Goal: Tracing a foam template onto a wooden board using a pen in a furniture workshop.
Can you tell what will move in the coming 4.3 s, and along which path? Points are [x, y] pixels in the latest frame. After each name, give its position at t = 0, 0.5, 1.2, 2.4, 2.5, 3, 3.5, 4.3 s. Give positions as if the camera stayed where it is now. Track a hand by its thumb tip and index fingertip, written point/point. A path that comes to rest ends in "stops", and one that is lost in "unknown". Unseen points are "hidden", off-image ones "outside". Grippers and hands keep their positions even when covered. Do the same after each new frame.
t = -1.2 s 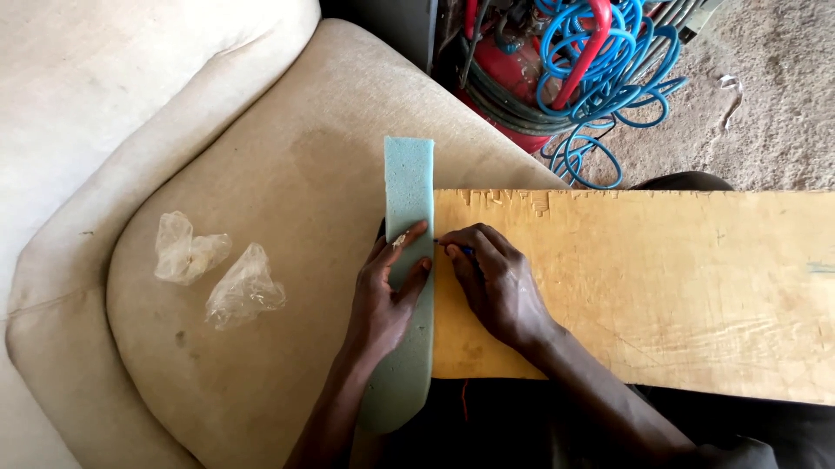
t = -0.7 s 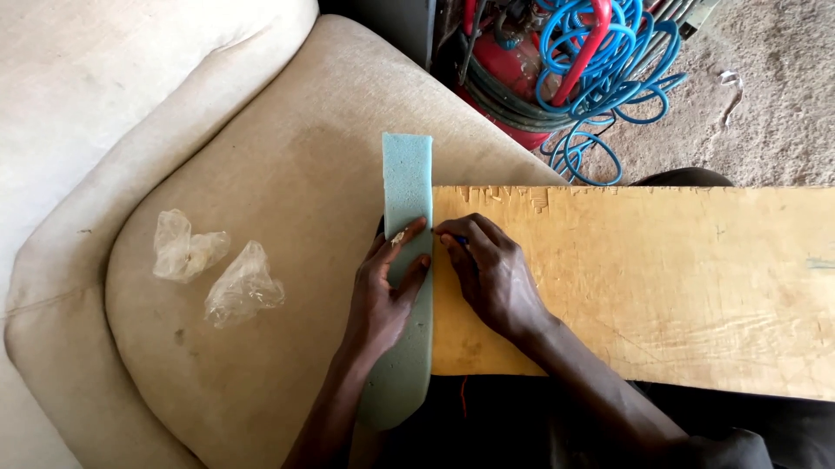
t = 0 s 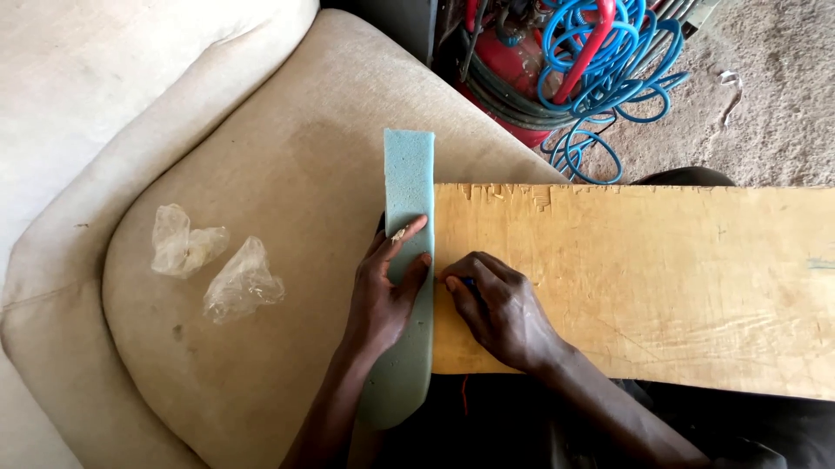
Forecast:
light blue foam template: [410, 279] [408, 279] [293, 278] stops
blue pen: [466, 281] [475, 268] [473, 266] [465, 254] [465, 249] [464, 265] [463, 269] [463, 284]
left hand: [428, 257]/[428, 214] [421, 256]/[420, 213] [405, 279]/[418, 242] [435, 342]/[426, 246] [434, 343]/[426, 247] [398, 292]/[428, 243] [381, 270]/[431, 246] [377, 269]/[433, 243]
right hand: [450, 277]/[443, 280] [475, 264]/[461, 274] [460, 272]/[454, 266] [453, 259]/[448, 251] [454, 256]/[447, 248] [454, 273]/[447, 266] [453, 276]/[446, 269] [453, 291]/[446, 286]

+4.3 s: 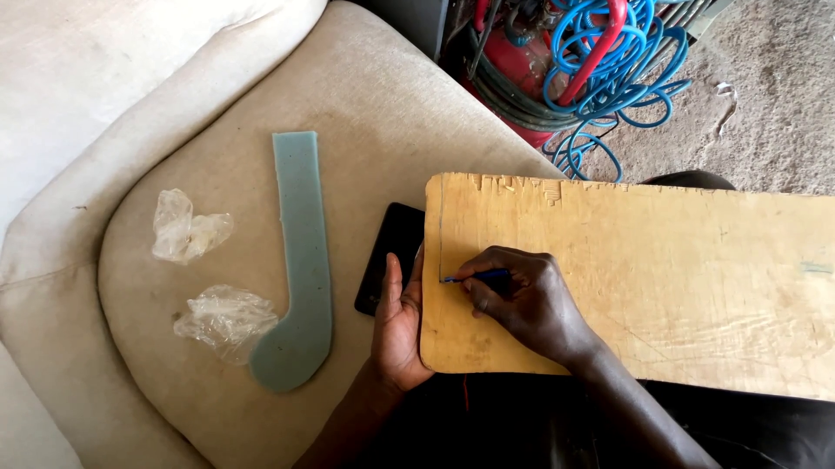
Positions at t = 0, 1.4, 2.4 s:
blue pen: [476, 276] [473, 285] [474, 311]
right hand: [465, 283]/[458, 278] [463, 289]/[456, 282] [463, 318]/[457, 312]

